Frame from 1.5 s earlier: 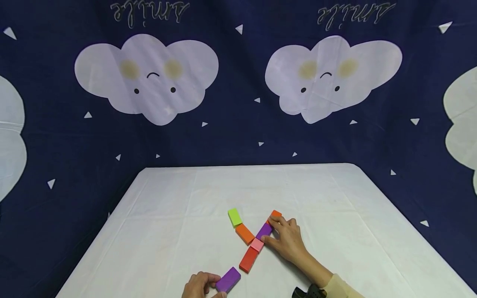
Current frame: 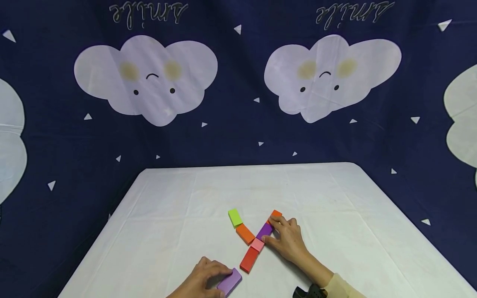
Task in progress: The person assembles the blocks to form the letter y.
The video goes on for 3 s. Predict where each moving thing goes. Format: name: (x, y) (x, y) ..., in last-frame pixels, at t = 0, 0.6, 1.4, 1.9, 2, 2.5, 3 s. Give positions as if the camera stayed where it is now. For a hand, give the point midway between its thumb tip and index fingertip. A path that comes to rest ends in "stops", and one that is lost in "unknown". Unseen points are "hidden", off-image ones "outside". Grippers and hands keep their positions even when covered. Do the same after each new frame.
left hand: (231, 283) (237, 286) (241, 288) stops

